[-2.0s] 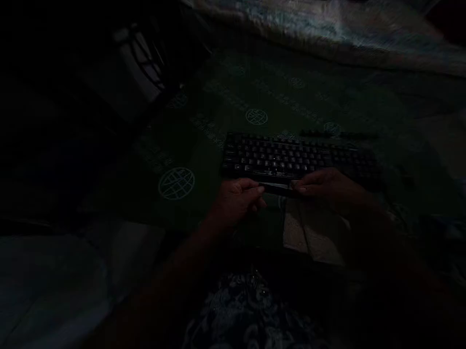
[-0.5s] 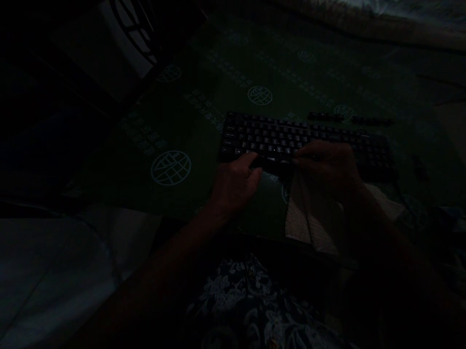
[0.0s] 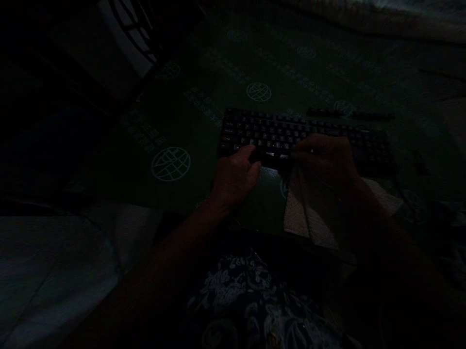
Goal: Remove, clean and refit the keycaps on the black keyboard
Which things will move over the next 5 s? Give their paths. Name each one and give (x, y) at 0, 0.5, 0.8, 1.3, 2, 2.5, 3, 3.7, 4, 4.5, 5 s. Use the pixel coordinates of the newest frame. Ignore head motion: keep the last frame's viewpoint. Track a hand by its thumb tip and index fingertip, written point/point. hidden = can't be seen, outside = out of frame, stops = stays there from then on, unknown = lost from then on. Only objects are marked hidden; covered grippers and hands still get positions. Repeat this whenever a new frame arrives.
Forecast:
left hand: (258, 163)/(256, 149) (259, 164)/(258, 151) (259, 163)/(258, 152) (258, 161)/(257, 156) (258, 161)/(258, 154) (259, 162)/(258, 154) (258, 161)/(257, 155) (257, 162)/(256, 159) stops
right hand: (294, 155)/(294, 156) (293, 156)/(290, 159) (292, 158)/(288, 160) (292, 155)/(288, 157) (295, 154)/(290, 161) (283, 157)/(282, 157) (281, 158)/(278, 154) (279, 161)/(274, 155) (285, 160)/(281, 162) (286, 160)/(284, 164) (281, 162)/(279, 158)

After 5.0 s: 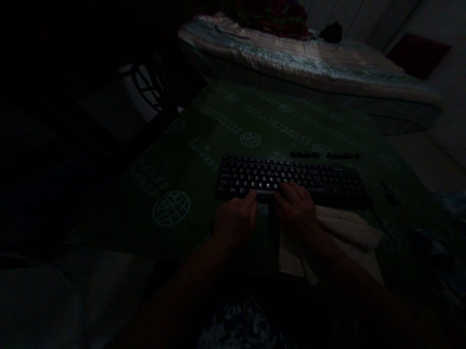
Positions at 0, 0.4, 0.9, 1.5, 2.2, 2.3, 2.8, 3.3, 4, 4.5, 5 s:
long black spacebar keycap: (265, 194) (264, 194) (266, 194) (265, 196) (265, 195) (264, 194) (264, 194) (263, 194) (275, 188) stops
left hand: (254, 204)/(255, 197) (257, 208)/(258, 199) (252, 207)/(252, 192) (251, 206)/(249, 195) (252, 205)/(249, 193) (251, 205)/(249, 192) (251, 206)/(250, 194) (251, 205)/(250, 193) (264, 202)/(267, 195) (268, 202)/(273, 192) (268, 196)/(272, 191)
right hand: (275, 200)/(273, 196) (274, 201)/(269, 194) (279, 198)/(280, 195) (281, 199)/(280, 196) (282, 199)/(283, 196) (282, 198)/(282, 194) (273, 202)/(273, 195) (270, 203)/(269, 193) (304, 185)/(299, 179) (314, 180)/(308, 177) (333, 172)/(325, 170)

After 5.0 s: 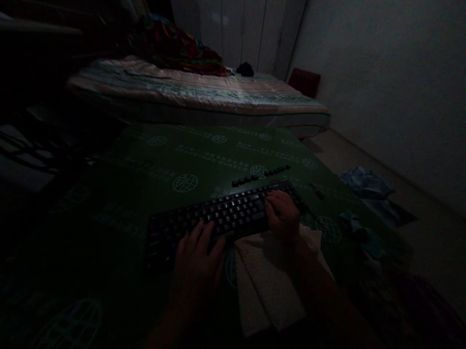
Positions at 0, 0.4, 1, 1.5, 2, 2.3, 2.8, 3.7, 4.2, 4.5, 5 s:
right hand: (269, 202)/(263, 202) (267, 202)/(261, 203) (257, 210)/(253, 215) (259, 221)/(255, 227) (263, 222)/(257, 225) (267, 222)/(261, 226) (285, 212)/(279, 210) (293, 197)/(289, 196) (294, 199)/(290, 198) stops

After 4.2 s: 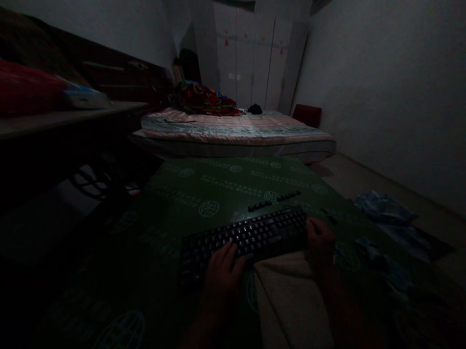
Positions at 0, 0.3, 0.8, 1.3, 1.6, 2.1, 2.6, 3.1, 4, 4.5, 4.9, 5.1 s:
small black keycap: (250, 209) (250, 209) (250, 209) (250, 209) (250, 209) (250, 209) (250, 209) (250, 211) (250, 214) (253, 214) (260, 231) (258, 235)
left hand: (235, 268)/(243, 258) (237, 268)/(245, 257) (240, 269)/(247, 258) (247, 268)/(251, 243) (244, 265)/(247, 242) (247, 266)/(246, 245) stops
right hand: (308, 221)/(305, 221) (309, 223)/(306, 221) (308, 223)/(305, 222) (307, 223)/(304, 223) (305, 223)/(303, 223) (306, 222)/(305, 222) (268, 209)/(265, 211) (254, 209)/(254, 210) (254, 209)/(253, 208) (256, 212)/(255, 211) (267, 247)/(263, 245) (264, 253)/(262, 251)

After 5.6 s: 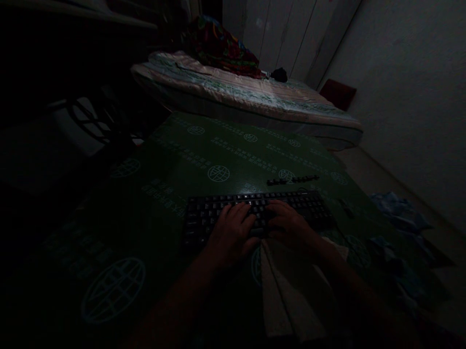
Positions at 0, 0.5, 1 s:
left hand: (255, 240)/(256, 220) (255, 237)/(260, 220) (262, 237)/(267, 234)

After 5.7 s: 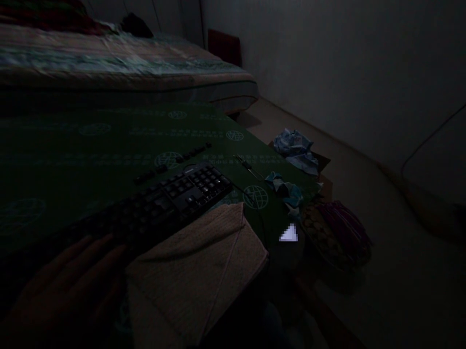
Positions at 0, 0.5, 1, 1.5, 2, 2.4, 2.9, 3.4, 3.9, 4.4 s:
small black keycap: (138, 180) (138, 180) (138, 180) (138, 180) (138, 180) (138, 180) (138, 197) (144, 197) (86, 262) (80, 318)

